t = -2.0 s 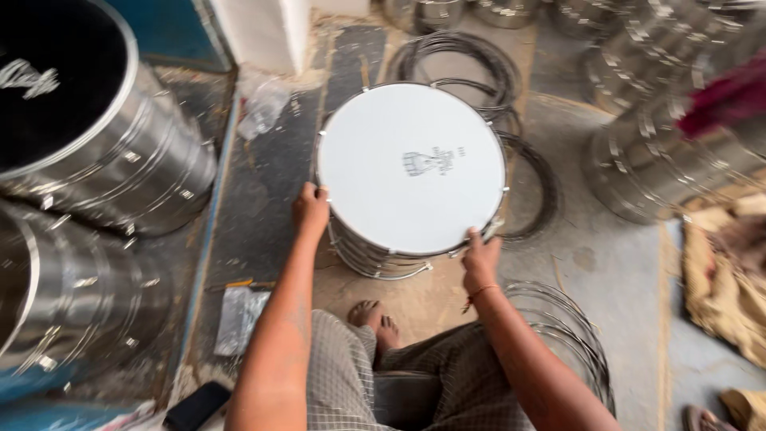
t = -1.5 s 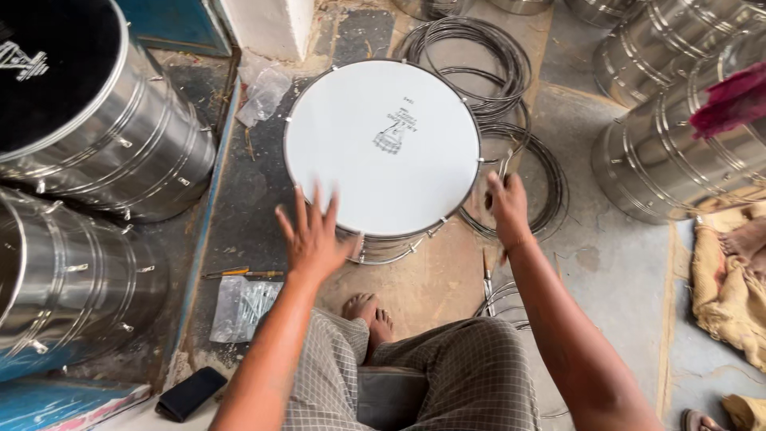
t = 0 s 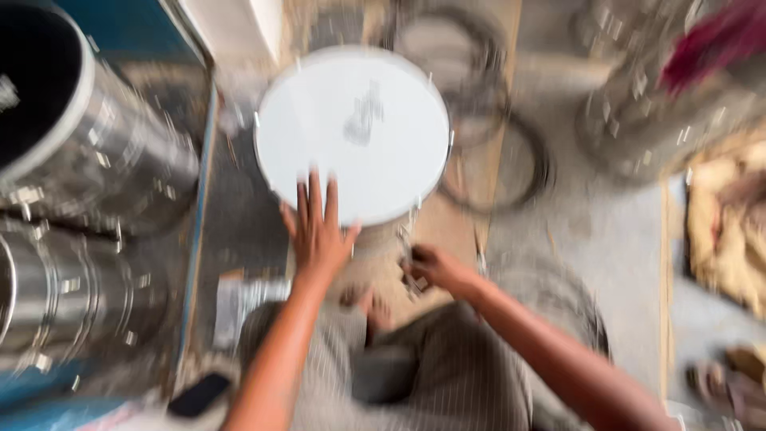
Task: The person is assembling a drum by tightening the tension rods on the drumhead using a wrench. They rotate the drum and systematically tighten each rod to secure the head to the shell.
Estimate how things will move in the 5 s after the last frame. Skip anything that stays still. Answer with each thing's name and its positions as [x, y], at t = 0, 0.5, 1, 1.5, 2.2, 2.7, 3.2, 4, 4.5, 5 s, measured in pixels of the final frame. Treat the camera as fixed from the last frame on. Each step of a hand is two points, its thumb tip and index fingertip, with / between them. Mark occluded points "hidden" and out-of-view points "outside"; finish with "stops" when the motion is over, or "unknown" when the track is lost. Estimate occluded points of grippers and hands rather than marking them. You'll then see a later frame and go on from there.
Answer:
small metal wrench: [408, 256] [334, 272] [347, 275] [360, 278] [354, 273] [350, 270] [347, 278] [360, 269] [367, 265] [341, 282]
left hand: [358, 226]/[330, 180] [382, 224]/[368, 177] [379, 220]/[369, 176] [382, 218]/[371, 178] [380, 216]/[369, 176] [375, 214]/[364, 174] [380, 213]/[367, 172] [375, 212]/[362, 172] [379, 210]/[366, 170] [378, 217]/[366, 179]
right hand: [406, 265]/[403, 267] [316, 273]/[318, 268] [325, 267]/[321, 272] [362, 290]/[360, 291] [315, 267]/[316, 268] [351, 271]/[344, 272] [345, 289]/[343, 284] [343, 262]/[340, 271] [370, 266]/[372, 275] [334, 289]/[333, 284]

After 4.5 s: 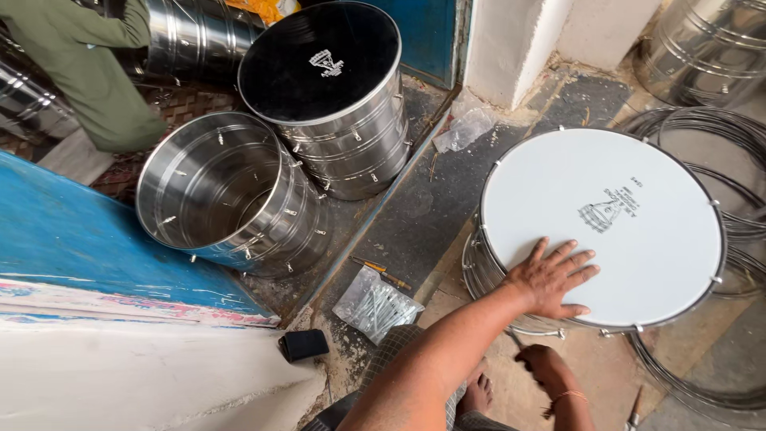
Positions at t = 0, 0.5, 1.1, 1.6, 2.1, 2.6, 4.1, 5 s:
small metal wrench: [518, 345] [489, 345] [506, 338] [518, 333] [499, 331] [495, 322] [465, 354] hidden
left hand: [585, 312]/[595, 264] [583, 319]/[592, 273] [575, 313]/[585, 267] [581, 313]/[589, 266] [267, 92]/[237, 75] [115, 6]/outside [538, 313]/[536, 243] [597, 338]/[607, 273]
right hand: [521, 349]/[517, 358] [480, 346]/[479, 339] [470, 302]/[464, 303] [515, 340]/[514, 350] [498, 338]/[502, 351] [496, 334]/[499, 346] [477, 368]/[475, 368] [488, 381]/[482, 374]

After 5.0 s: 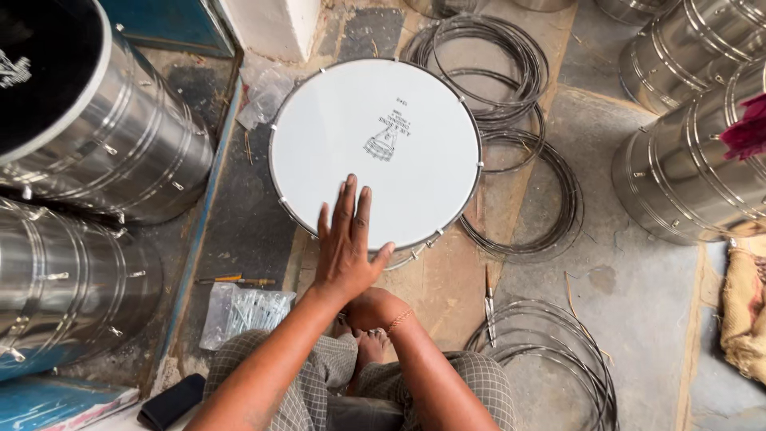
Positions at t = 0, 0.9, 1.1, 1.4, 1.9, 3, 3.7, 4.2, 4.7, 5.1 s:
steel drum with white drumhead: [376, 158] [376, 158] [376, 158] [376, 158] [376, 158] [376, 158] [376, 158] [376, 158] [382, 158] [373, 177]
small metal wrench: hidden [477, 257] [438, 264] [439, 262] [435, 255] [422, 277] [425, 275] [439, 267] [456, 241] [496, 198]
left hand: [396, 249]/[370, 193] [382, 272]/[362, 206] [431, 251]/[399, 198] [433, 259]/[428, 199] [430, 249]/[431, 201] [431, 238]/[436, 203] [435, 239]/[437, 197] [344, 253]/[318, 190] [292, 183]/[286, 192] [346, 254]/[323, 234]
right hand: [353, 326]/[348, 322] [476, 263]/[477, 267] [446, 271]/[444, 276] [440, 264]/[434, 269] [439, 257]/[434, 261] [417, 279]/[413, 281] [421, 274]/[416, 273] [437, 261]/[433, 262] [447, 230]/[451, 235] [481, 198]/[486, 193]

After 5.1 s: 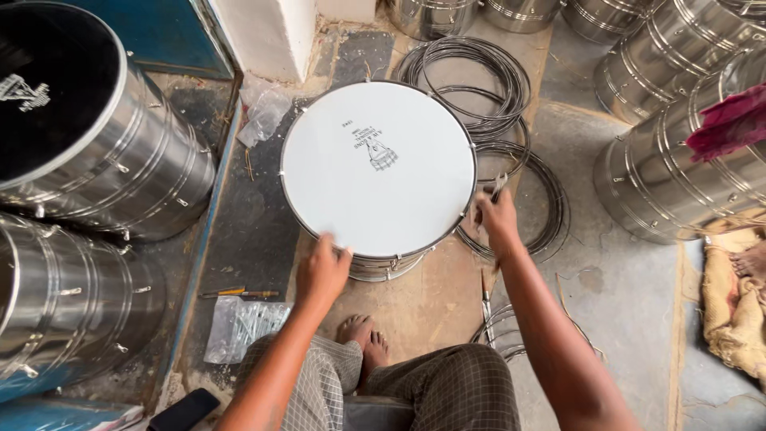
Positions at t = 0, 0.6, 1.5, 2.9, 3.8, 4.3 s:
steel drum with white drumhead: [378, 174] [377, 154] stops
small metal wrench: [493, 195] [449, 283] hidden [373, 281] [425, 268] [394, 283]
left hand: [353, 248]/[330, 229] [416, 256]/[412, 205] [421, 249]/[425, 195] [415, 246]/[423, 196] [417, 250]/[424, 198] [419, 237]/[422, 185]
right hand: [479, 194]/[483, 190] [449, 277]/[441, 274] [372, 261]/[368, 255] [360, 274]/[364, 267] [432, 269]/[433, 273] [391, 292]/[389, 279]

